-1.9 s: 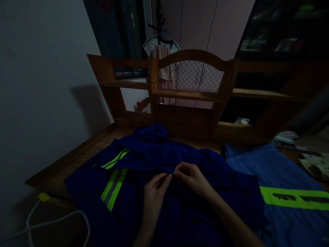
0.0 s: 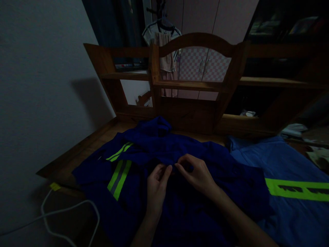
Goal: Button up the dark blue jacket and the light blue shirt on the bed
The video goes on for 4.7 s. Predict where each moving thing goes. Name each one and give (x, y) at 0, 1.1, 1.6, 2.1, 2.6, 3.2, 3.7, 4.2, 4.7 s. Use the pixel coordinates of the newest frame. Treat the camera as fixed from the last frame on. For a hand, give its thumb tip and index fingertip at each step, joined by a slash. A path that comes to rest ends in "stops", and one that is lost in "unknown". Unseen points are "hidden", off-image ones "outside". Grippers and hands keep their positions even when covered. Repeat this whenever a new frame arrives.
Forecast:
dark blue jacket with reflective stripes: (170, 180) (168, 180) (169, 180) (169, 182) (166, 186) (162, 184) (161, 185) (162, 183) (161, 181)
left hand: (171, 168)/(172, 167) (173, 170)/(171, 166) (171, 169)/(170, 167) (172, 169)/(172, 167) (173, 170)/(172, 166) (172, 169)/(170, 166) (204, 180)/(186, 161) (209, 178)/(203, 176) (207, 171)/(202, 176)
right hand: (178, 165)/(178, 166) (177, 166)/(176, 169) (190, 152)/(185, 163) (189, 153)/(185, 163) (197, 155)/(193, 163) (213, 182)/(209, 174) (208, 179)/(205, 174) (207, 179)/(206, 178) (209, 176)/(209, 176)

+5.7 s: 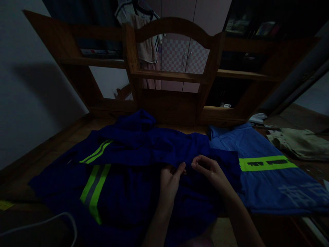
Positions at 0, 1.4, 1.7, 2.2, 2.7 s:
dark blue jacket with reflective stripes: (146, 175) (148, 172) (148, 177) (142, 181) (139, 181)
left hand: (185, 163)/(184, 166) (191, 165)/(187, 163) (190, 167)/(187, 168) (189, 169)/(184, 168) (194, 173)/(186, 170)
right hand: (193, 164)/(194, 167) (194, 163)/(193, 165) (195, 164)/(194, 166) (194, 171)/(193, 170) (197, 172)/(193, 170)

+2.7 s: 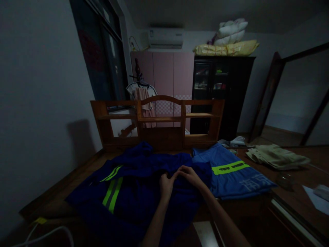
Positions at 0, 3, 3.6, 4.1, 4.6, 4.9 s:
dark blue jacket with reflective stripes: (144, 184) (149, 168) (148, 172) stops
left hand: (178, 173)/(175, 176) (178, 169)/(177, 175) (175, 167)/(176, 173) (165, 166)/(167, 166) (178, 169)/(177, 166) (183, 173)/(176, 168)
right hand: (179, 172)/(178, 174) (187, 168)/(184, 169) (191, 166)/(189, 163) (190, 161)/(190, 164) (192, 168)/(191, 169) (196, 169)/(196, 169)

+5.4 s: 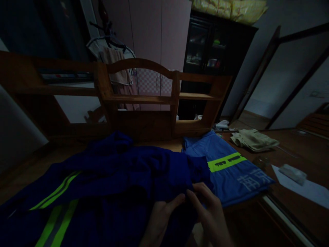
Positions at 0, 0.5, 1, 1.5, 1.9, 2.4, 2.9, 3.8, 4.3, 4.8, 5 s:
left hand: (183, 195)/(183, 187) (181, 194)/(178, 181) (180, 191)/(174, 180) (182, 193)/(177, 184) (178, 191)/(174, 181) unknown

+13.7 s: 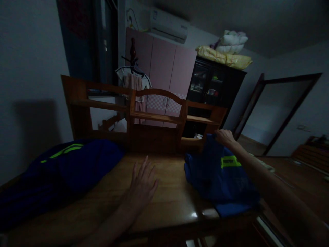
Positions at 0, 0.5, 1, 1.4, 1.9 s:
light blue shirt with reflective stripe: (221, 173) (202, 127) (205, 178) (177, 193) (176, 190)
left hand: (158, 180)/(159, 170) (174, 135)/(170, 128) (136, 93)/(134, 87) (145, 139)/(147, 136) (166, 160)/(168, 159)
right hand: (213, 135)/(215, 135) (257, 56)/(258, 56) (255, 91)/(259, 92) (209, 144)/(212, 146) (180, 163)/(178, 162)

